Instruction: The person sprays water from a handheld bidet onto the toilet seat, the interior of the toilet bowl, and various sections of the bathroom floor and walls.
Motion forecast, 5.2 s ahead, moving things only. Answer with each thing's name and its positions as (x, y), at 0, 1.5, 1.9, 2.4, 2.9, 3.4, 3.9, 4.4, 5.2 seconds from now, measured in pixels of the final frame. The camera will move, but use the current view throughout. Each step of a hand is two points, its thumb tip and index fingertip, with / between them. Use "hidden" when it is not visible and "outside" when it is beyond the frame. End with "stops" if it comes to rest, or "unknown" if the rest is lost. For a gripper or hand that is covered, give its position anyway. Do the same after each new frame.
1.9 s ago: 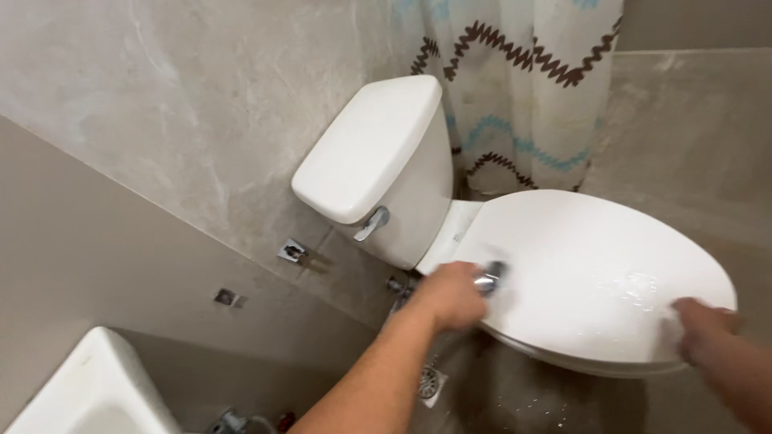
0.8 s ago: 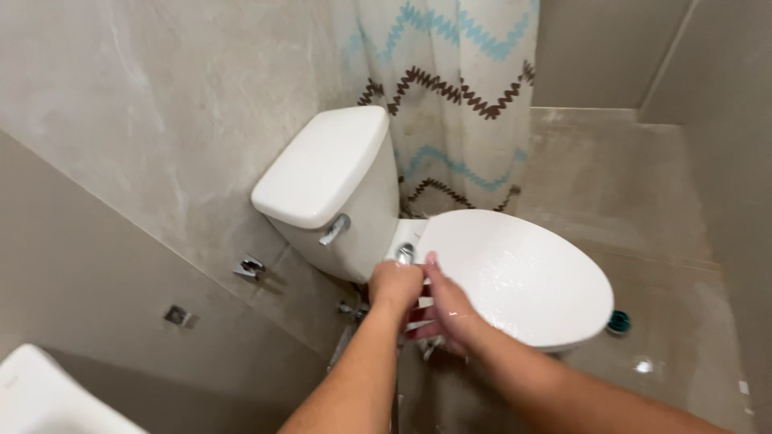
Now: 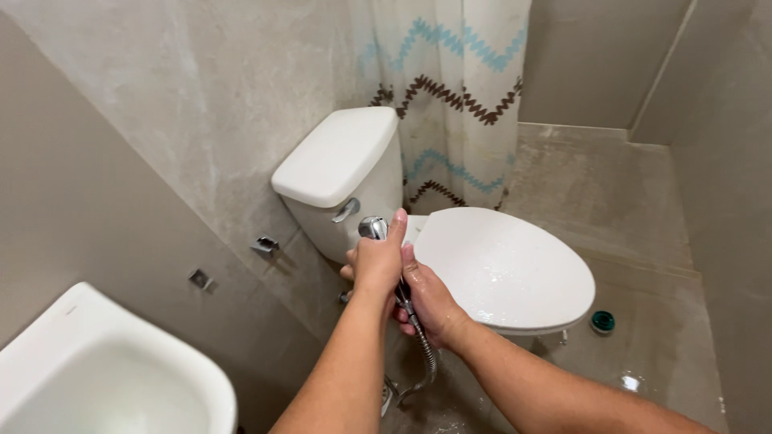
chrome handheld bidet sprayer: (381, 247) (418, 229) (423, 202) (447, 237) (517, 271) (504, 266) (553, 229) (533, 223) (566, 247)
white oval toilet lid: (504, 268) (504, 268) (504, 268) (504, 268) (504, 268) (504, 268) (504, 268) (504, 268) (517, 251)
left hand: (406, 213)/(383, 241) (382, 167)/(387, 182) (456, 195)/(449, 211) (453, 256)/(451, 263) (498, 292)/(502, 287) (487, 288)/(492, 279) (543, 253)/(543, 246) (522, 233)/(523, 235) (548, 254)/(554, 256)
right hand: (412, 243)/(385, 280) (433, 235)/(415, 254) (444, 224)/(431, 238) (479, 235)/(471, 245) (520, 205)/(515, 223) (510, 237)/(504, 239) (535, 230)/(532, 235) (510, 233)/(510, 234) (571, 269)/(587, 277)

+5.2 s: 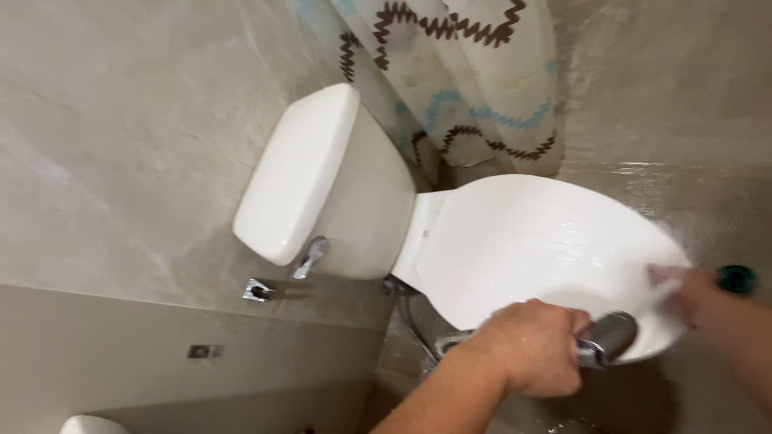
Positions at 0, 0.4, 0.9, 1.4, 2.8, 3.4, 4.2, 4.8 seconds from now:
chrome handheld bidet sprayer: (594, 345) (481, 284) (289, 250) (256, 259) (531, 357) (344, 372) (281, 265) (291, 216)
white oval toilet lid: (552, 263) (509, 235) (374, 190) (368, 213) stops
white toilet seat ring: hidden (528, 258) (395, 188) (396, 178) (516, 225) (490, 234) (395, 182) (378, 185)
left hand: (556, 369)/(574, 355) (470, 312)/(476, 294) (286, 287)/(298, 263) (256, 294)/(267, 275) (497, 405)/(513, 376) (341, 401)/(342, 380) (284, 298)/(294, 277) (286, 252)/(298, 234)
right hand: (647, 271)/(678, 276) (585, 199)/(610, 184) (339, 112)/(370, 84) (342, 102)/(362, 73) (596, 193)/(605, 177) (561, 165)/(559, 148) (344, 112)/(335, 91) (354, 125)/(357, 128)

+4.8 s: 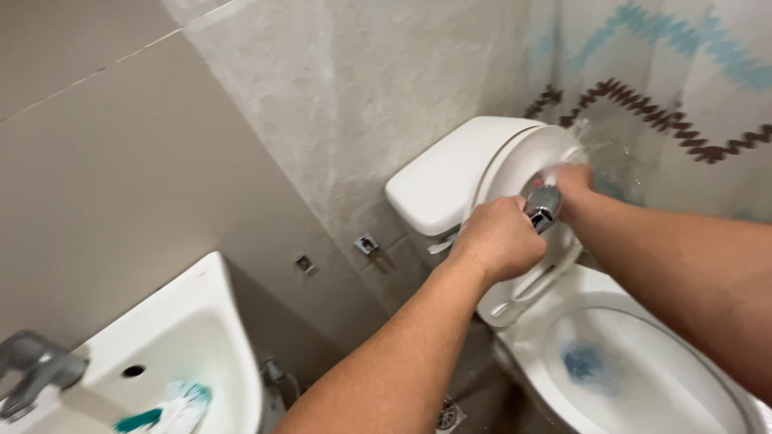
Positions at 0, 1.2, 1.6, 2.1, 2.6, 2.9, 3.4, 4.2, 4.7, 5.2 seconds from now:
chrome handheld bidet sprayer: (539, 211) outside outside outside outside outside outside outside outside outside
white toilet seat ring: (533, 224) (516, 251) stops
left hand: (523, 233)/(525, 226) outside outside outside outside outside outside outside outside outside
right hand: (547, 168)/(544, 171) (537, 417)/(537, 417) outside outside outside outside outside outside outside outside

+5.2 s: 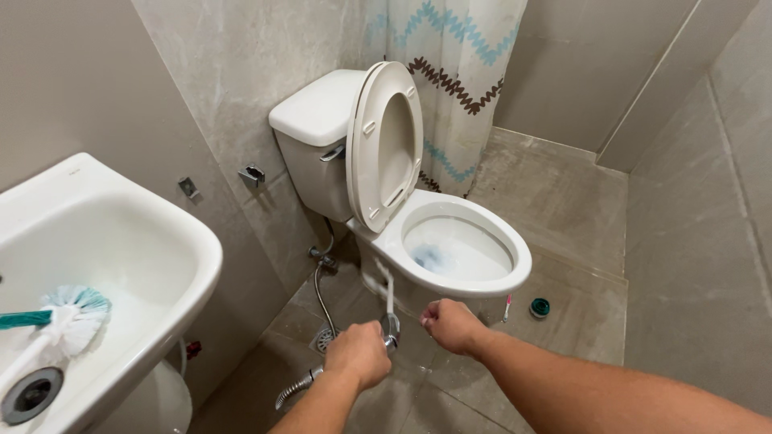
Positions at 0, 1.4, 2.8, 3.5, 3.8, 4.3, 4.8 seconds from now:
chrome handheld bidet sprayer: (387, 335) outside outside outside outside outside (622, 388)
left hand: (378, 350)/(375, 345) outside outside outside outside outside (590, 397)/(596, 389)
right hand: (427, 322)/(427, 324) (391, 423)/(394, 417) outside outside outside outside (635, 375)/(620, 380)

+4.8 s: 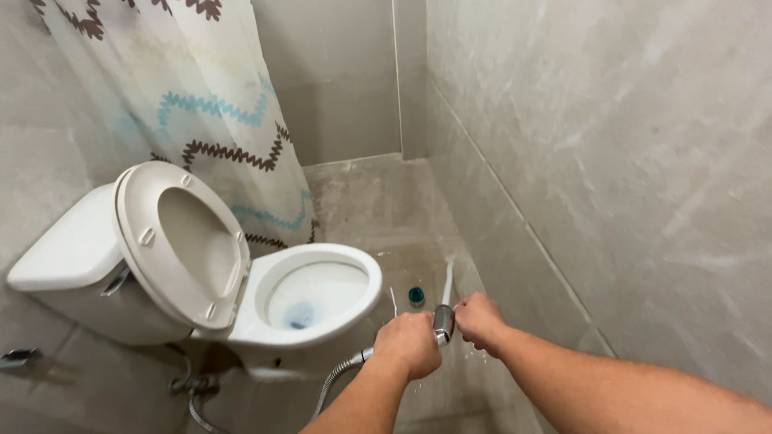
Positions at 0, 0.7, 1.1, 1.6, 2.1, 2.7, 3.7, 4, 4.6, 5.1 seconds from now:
chrome handheld bidet sprayer: (440, 327) (443, 239) (446, 242) (432, 195) (447, 203) (448, 195) (437, 248) (422, 243) (401, 202) (376, 164)
left hand: (423, 348)/(428, 338) (433, 249)/(437, 245) (437, 248)/(440, 240) (427, 207)/(427, 194) (440, 215)/(440, 203) (442, 207)/(441, 197) (436, 262)/(430, 258) (427, 253)/(417, 251) (405, 210)/(398, 212) (381, 167)/(372, 168)
right hand: (461, 308)/(456, 318) (449, 242)/(442, 215) (450, 238)/(445, 220) (428, 185)/(422, 171) (448, 197)/(442, 182) (446, 190)/(441, 176) (437, 253)/(429, 237) (426, 249)/(416, 233) (401, 209)/(392, 195) (378, 166)/(369, 155)

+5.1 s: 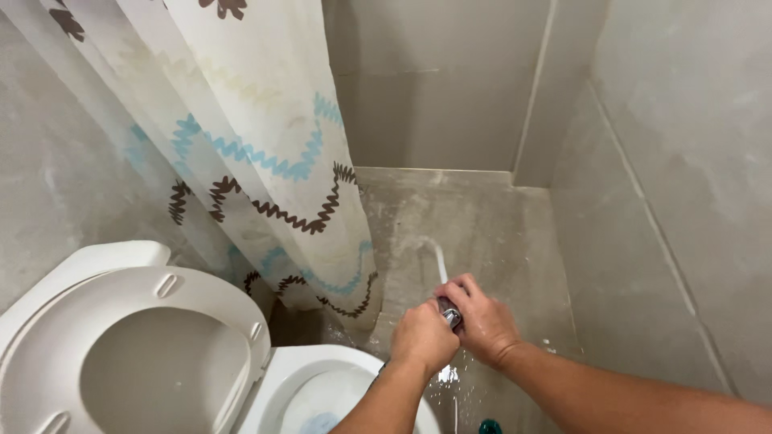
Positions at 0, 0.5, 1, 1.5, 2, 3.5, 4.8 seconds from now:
chrome handheld bidet sprayer: (448, 315) (460, 241) (493, 227) (482, 211) (468, 209) (426, 313) (343, 324)
left hand: (455, 331)/(439, 317) (473, 252)/(453, 249) (496, 239)/(484, 231) (490, 223)/(471, 215) (477, 222)/(457, 214) (434, 324)/(419, 322) (354, 339)/(347, 341)
right hand: (450, 320)/(438, 294) (467, 244)/(451, 226) (496, 227)/(484, 209) (487, 213)/(474, 192) (473, 210)/(458, 192) (436, 317)/(414, 296) (371, 315)/(334, 309)

